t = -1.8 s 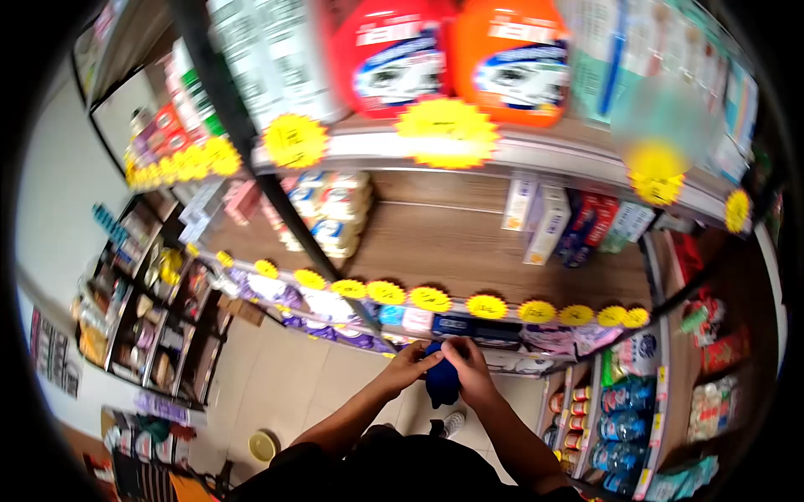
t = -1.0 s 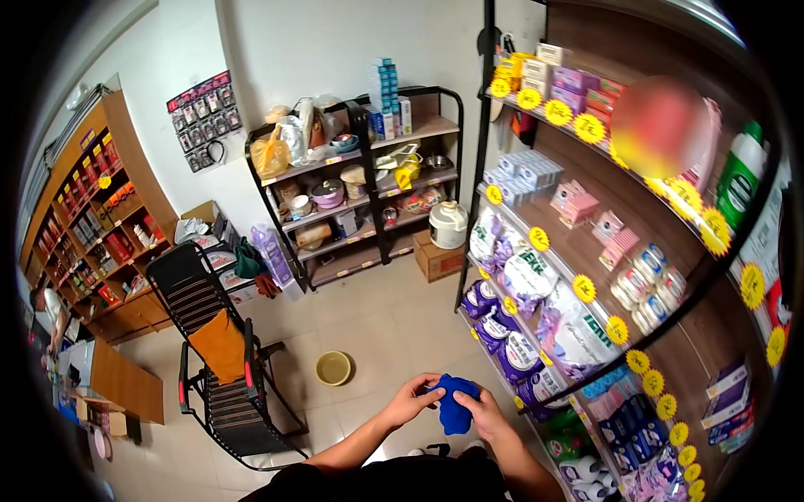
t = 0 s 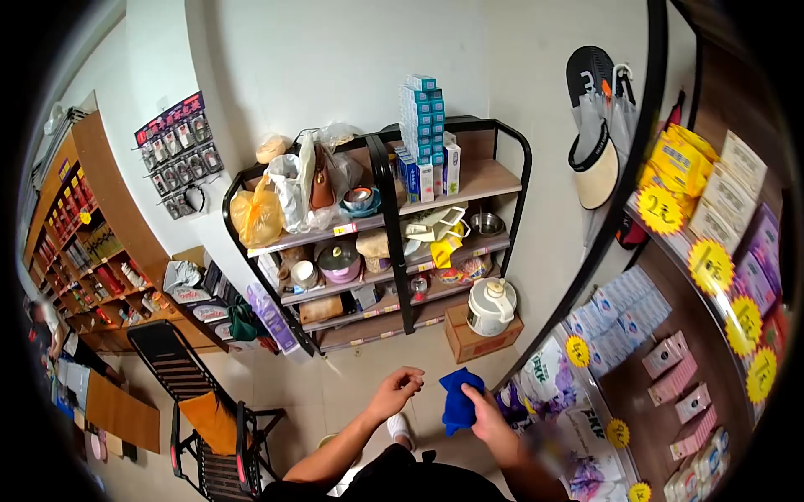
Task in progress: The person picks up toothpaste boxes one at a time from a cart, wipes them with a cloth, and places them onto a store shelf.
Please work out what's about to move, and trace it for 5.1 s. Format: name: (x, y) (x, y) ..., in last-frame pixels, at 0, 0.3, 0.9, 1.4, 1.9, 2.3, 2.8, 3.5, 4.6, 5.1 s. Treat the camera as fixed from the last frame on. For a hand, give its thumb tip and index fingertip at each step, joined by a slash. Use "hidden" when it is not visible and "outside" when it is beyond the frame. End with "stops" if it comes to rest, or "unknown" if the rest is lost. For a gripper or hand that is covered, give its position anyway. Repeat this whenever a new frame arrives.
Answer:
blue cloth: (460, 399) (457, 324) (470, 229) (484, 203) (484, 196) (515, 178) (465, 178) (435, 211) (496, 403) outside
white and purple toothpaste box: hidden hidden hidden (457, 153) (460, 148) (491, 134) (453, 168) (437, 194) (520, 370) (556, 486)
left hand: (418, 381)/(423, 374) (433, 255)/(434, 254) (471, 151)/(471, 149) (457, 139)/(452, 134) (460, 141)/(460, 134) (486, 133)/(486, 123) (454, 156)/(457, 145) (436, 173)/(444, 167) (545, 342)/(563, 326) (567, 482)/(580, 477)
right hand: (464, 386)/(461, 381) (464, 309)/(460, 309) (475, 219)/(473, 221) (489, 195)/(487, 197) (488, 188)/(486, 190) (513, 176)/(524, 175) (462, 190)/(466, 169) (429, 222)/(439, 199) (482, 400)/(513, 394) (476, 499)/outside

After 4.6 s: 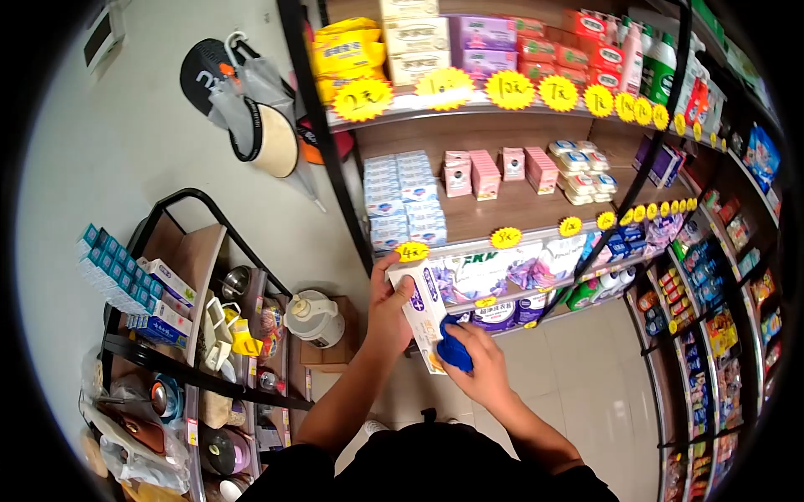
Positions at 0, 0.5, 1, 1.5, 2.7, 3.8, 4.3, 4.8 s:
blue cloth: (454, 345) (559, 360) (589, 329) (611, 266) (713, 295) (692, 275) (716, 244) (723, 270)
white and purple toothpaste box: (423, 314) (549, 299) (591, 296) (597, 265) (672, 327) (686, 257) (697, 258) (693, 256)
left hand: (410, 278)/(399, 254) (556, 288)/(551, 276) (591, 272)/(608, 281) (597, 238)/(613, 249) (689, 294)/(693, 293) (691, 235)/(695, 244) (702, 236)/(704, 239) (695, 237)/(700, 239)
right hand: (445, 359)/(451, 326) (547, 371)/(569, 344) (576, 345)/(596, 312) (598, 282)/(615, 250) (706, 303)/(719, 285) (686, 289)/(695, 263) (713, 254)/(718, 235) (718, 281)/(725, 260)

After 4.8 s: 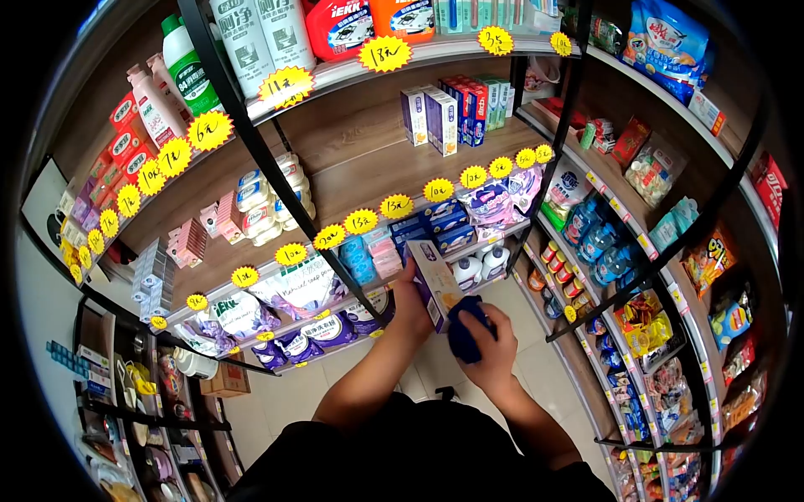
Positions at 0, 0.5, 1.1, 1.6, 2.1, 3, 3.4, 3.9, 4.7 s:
blue cloth: (467, 329) (479, 327) (495, 330) (504, 317) (513, 323) (476, 249) (450, 212) (445, 165) (427, 164)
white and purple toothpaste box: (433, 284) (446, 288) (441, 288) (447, 329) (470, 323) (451, 228) (424, 171) (432, 124) (434, 111)
left hand: (409, 257)/(439, 253) (420, 263)/(445, 257) (415, 259)/(449, 263) (452, 327)/(461, 305) (468, 330)/(475, 291) (444, 242)/(446, 231) (431, 204)/(421, 182) (428, 138)/(419, 123) (424, 124)/(415, 116)
right hand: (461, 346)/(461, 313) (471, 339)/(472, 314) (487, 337)/(495, 310) (497, 326)/(498, 289) (506, 338)/(498, 309) (466, 241)/(480, 219) (440, 202)/(446, 191) (436, 153)/(443, 147) (420, 147)/(419, 149)

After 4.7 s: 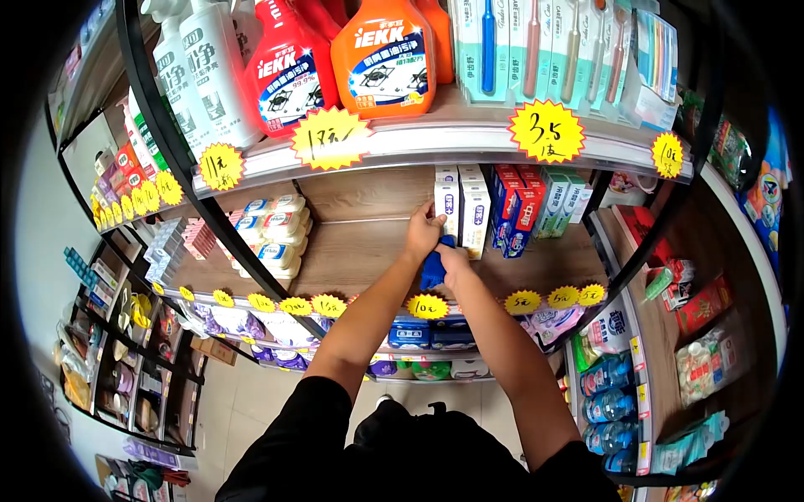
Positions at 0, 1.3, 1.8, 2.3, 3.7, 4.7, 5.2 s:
blue cloth: (435, 265) (430, 260) (431, 259) (430, 262) (265, 420) (158, 422) (125, 366)
white and purple toothpaste box: (447, 211) (448, 203) (448, 203) (448, 203) (395, 219) hidden hidden
left hand: (444, 217)/(438, 200) (446, 206)/(436, 193) (446, 207)/(437, 193) (449, 213)/(438, 202) (252, 404)/(252, 407) (150, 422)/(153, 418) (121, 366)/(124, 366)
right hand: (432, 241)/(434, 242) (429, 228)/(436, 228) (430, 226)/(432, 229) (430, 229)/(439, 227) (258, 425)/(257, 402) (154, 416)/(158, 416) (120, 365)/(122, 362)

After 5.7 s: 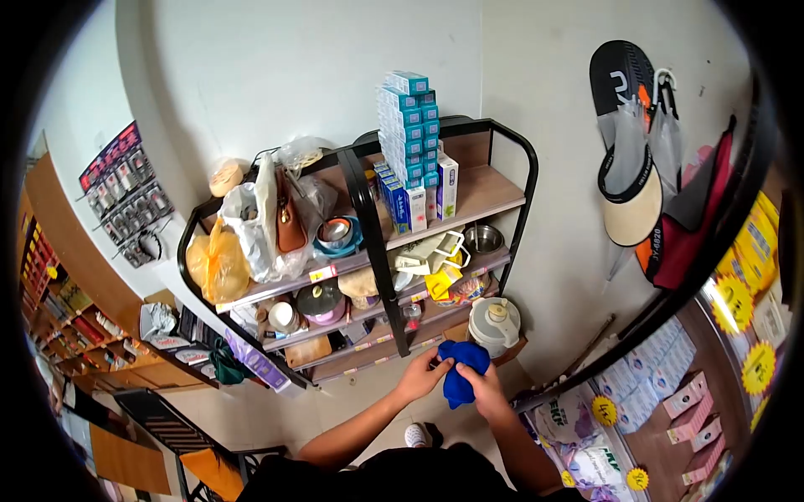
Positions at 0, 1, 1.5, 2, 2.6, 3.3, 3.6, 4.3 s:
blue cloth: (461, 369) (492, 199) (494, 194) (494, 190) (516, 176) (442, 209) (416, 278) (471, 338)
white and purple toothpaste box: hidden (443, 137) (447, 159) (463, 144) (498, 149) (414, 215) (379, 226) (442, 287)
left hand: (451, 361)/(451, 359) (465, 148)/(461, 145) (445, 150)/(440, 144) (458, 150)/(456, 139) (497, 162)/(491, 143) (423, 212)/(421, 199) (388, 216)/(392, 206) (437, 262)/(443, 254)
right hand: (460, 365)/(461, 352) (491, 195)/(491, 191) (493, 191)/(492, 187) (493, 186)/(492, 183) (512, 175)/(523, 166) (439, 216)/(446, 201) (410, 286)/(417, 267) (461, 349)/(471, 329)

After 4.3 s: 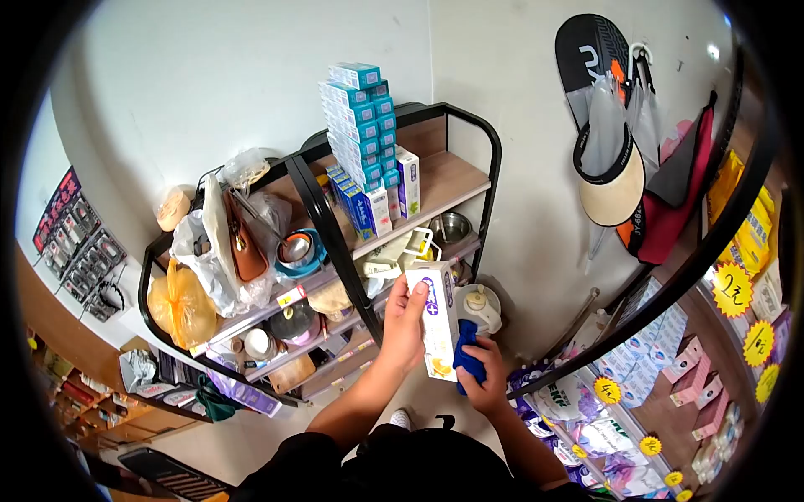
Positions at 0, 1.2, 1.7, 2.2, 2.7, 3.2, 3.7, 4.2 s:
blue cloth: (469, 356) (455, 436) outside outside outside outside hidden hidden
white and purple toothpaste box: (435, 319) (432, 440) outside outside outside outside hidden hidden
left hand: (421, 285)/(425, 273) (421, 428)/(425, 409) (350, 482)/(359, 465) outside outside outside outside unknown
right hand: (460, 369)/(467, 347) (443, 454)/(450, 435) outside outside outside outside unknown

